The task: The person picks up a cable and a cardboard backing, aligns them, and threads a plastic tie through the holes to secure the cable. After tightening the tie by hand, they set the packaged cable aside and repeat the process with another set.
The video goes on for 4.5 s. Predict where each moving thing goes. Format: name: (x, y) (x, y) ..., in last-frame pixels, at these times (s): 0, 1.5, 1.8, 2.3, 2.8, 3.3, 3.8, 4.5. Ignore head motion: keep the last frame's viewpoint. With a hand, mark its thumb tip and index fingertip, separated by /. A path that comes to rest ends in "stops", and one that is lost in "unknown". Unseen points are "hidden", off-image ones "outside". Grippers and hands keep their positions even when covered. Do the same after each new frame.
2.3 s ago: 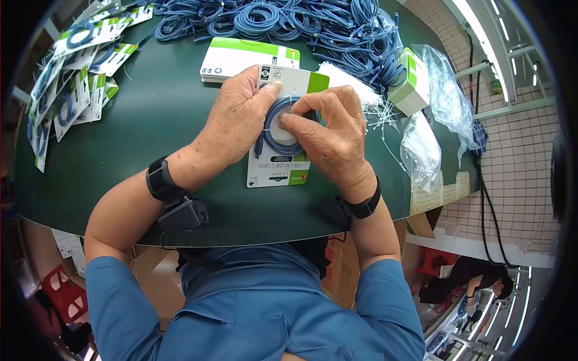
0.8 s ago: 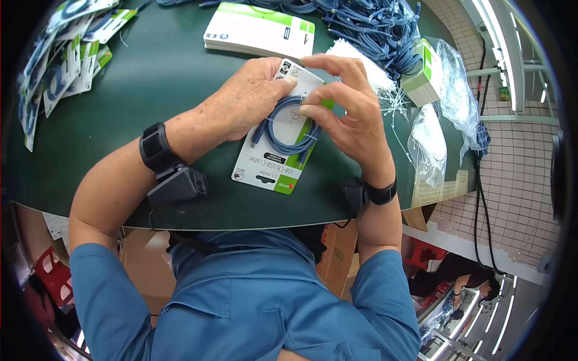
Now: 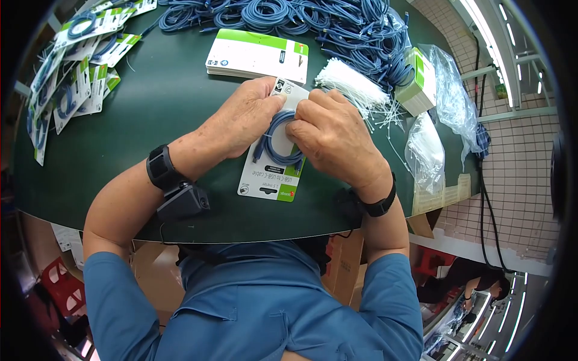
green and white backing card: (277, 143) (310, 62) (302, 70) (298, 83) (293, 81) (292, 93) (294, 95) (294, 89)
coiled blue cable: (284, 138) (312, 75) (303, 75) (302, 83) (294, 82) (294, 91) (293, 94) (296, 87)
white zip tie: hidden (304, 17) (298, 23) (307, 76) (311, 77) (303, 95) (314, 111) (300, 70)
left hand: (285, 98)/(298, 99) (295, 48)/(305, 43) (288, 48)/(299, 42) (300, 67)/(297, 54) (292, 66)/(291, 56) (291, 72)/(295, 61) (295, 74)/(300, 62) (292, 69)/(295, 58)
right hand: (297, 133)/(301, 132) (317, 76)/(326, 79) (308, 78)/(324, 81) (313, 84)/(319, 77) (320, 93)/(316, 78) (310, 110)/(296, 97) (298, 94)/(301, 82) (303, 93)/(308, 78)

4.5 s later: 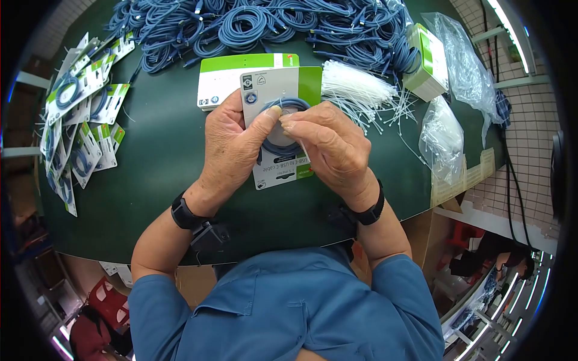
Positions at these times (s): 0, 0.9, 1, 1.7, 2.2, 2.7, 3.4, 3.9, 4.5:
green and white backing card: (282, 129) (284, 130) (284, 130) (291, 146) (288, 140) (287, 137) (288, 140) (287, 141) (294, 145)
coiled blue cable: (284, 126) (286, 129) (286, 128) (295, 143) (290, 138) (289, 136) (289, 139) (287, 140) (297, 145)
white zip tie: (283, 112) (303, 145) (304, 145) (301, 121) (291, 125) (295, 126) (297, 128) (293, 126) (303, 128)
left hand: (274, 110)/(277, 92) (277, 112)/(280, 95) (277, 112)/(280, 95) (289, 123)/(289, 101) (285, 119)/(284, 98) (284, 118)/(284, 97) (287, 121)/(286, 98) (287, 122)/(284, 100) (293, 128)/(292, 100)
right hand: (291, 133)/(290, 125) (284, 144)/(292, 135) (284, 145)/(294, 135) (308, 108)/(307, 95) (302, 124)/(296, 116) (303, 124)/(303, 119) (302, 117)/(302, 111) (300, 121)/(296, 115) (349, 86)/(351, 73)

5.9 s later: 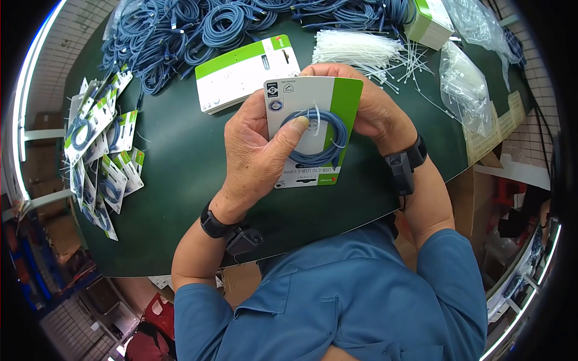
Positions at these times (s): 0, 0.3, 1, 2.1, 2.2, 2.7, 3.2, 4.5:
green and white backing card: hidden (312, 137) (316, 140) (288, 112) (290, 103) (290, 92) (293, 92) (305, 81)
coiled blue cable: hidden (315, 137) (317, 142) (288, 105) (289, 96) (288, 88) (293, 85) (304, 73)
white zip tie: (318, 121) (317, 120) (319, 119) (260, 83) (263, 72) (278, 56) (277, 58) hidden
right hand: (315, 84)/(300, 91) (318, 82)/(302, 90) (303, 81)/(308, 83) (283, 95)/(277, 88) (291, 84)/(283, 79) (312, 69)/(299, 67) (301, 78)/(296, 71) (305, 78)/(294, 64)

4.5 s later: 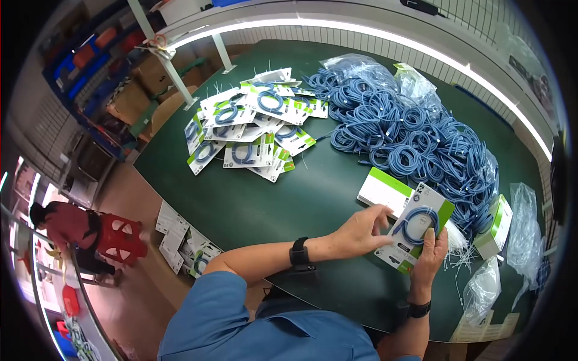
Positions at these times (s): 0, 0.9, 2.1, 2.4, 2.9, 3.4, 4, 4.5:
green and white backing card: (415, 229) (280, 109) stops
coiled blue cable: (419, 226) (274, 104) stops
coiled blue cable: (403, 160) (403, 160) (406, 151) (397, 129) (423, 193) (417, 234) (424, 236) (435, 248)
left hand: (390, 236)/(394, 225) (342, 146)/(344, 141) (410, 138)/(402, 141) (395, 109)/(398, 111) (421, 195)/(423, 191) (414, 228)/(418, 234) (419, 235)/(428, 213) (430, 234)/(432, 234)
right hand: (428, 230)/(427, 220) (408, 230)/(404, 222) (402, 233)/(400, 232) (407, 235)/(404, 234) (434, 231)/(423, 230) (431, 233)/(421, 224) (433, 248)/(427, 233) (438, 240)/(426, 238)

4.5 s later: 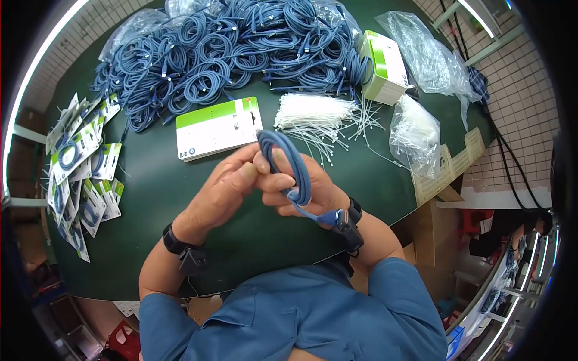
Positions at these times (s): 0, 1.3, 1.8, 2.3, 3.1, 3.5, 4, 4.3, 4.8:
coiled blue cable: (285, 168) (242, 156) (230, 169) (223, 177) (222, 175) (226, 179) (230, 183) (230, 188) (235, 189)
left hand: (254, 163)/(277, 145) (199, 138)/(222, 131) (193, 139)/(213, 140) (205, 144)/(224, 153) (208, 145)/(218, 152) (213, 151)/(214, 158) (225, 158)/(222, 152) (232, 167)/(229, 157) (232, 179)/(232, 164)
right hand: (281, 154)/(260, 166) (261, 141)/(238, 151) (243, 162)/(231, 170) (243, 158)/(228, 170) (242, 160)/(229, 166) (241, 163)/(228, 170) (239, 178)/(246, 193) (238, 182)/(245, 196) (242, 186)/(250, 194)

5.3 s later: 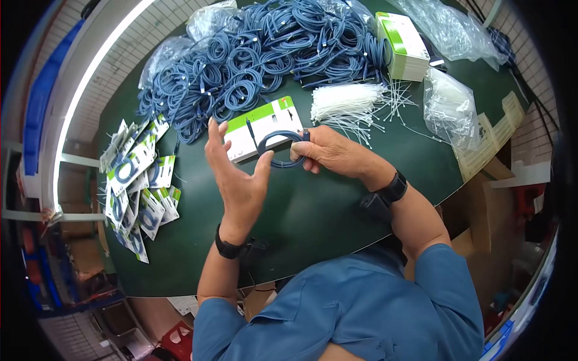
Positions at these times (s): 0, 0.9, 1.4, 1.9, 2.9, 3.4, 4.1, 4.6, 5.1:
coiled blue cable: (281, 149) (286, 141) (261, 148) (279, 162) (298, 118) (300, 112) (303, 101) (277, 141) (275, 139)
green and white backing card: (261, 127) (261, 127) (261, 127) (261, 127) (267, 125) (268, 123) (262, 109) (287, 171) (273, 179)
left hand: (270, 154)/(235, 122) (308, 165)/(309, 143) (283, 170)/(279, 163) (280, 186)/(293, 179) (268, 146)/(257, 114) (265, 154)/(254, 111) (243, 137)/(245, 121) (269, 182)/(271, 175) (286, 201)/(284, 190)
right hand: (292, 148)/(295, 160) (300, 134)/(295, 115) (295, 161)/(281, 122) (302, 188)/(294, 170) (310, 138)/(303, 124) (311, 133)/(303, 119) (314, 121)/(306, 109) (290, 158)/(283, 149) (284, 161)/(281, 150)

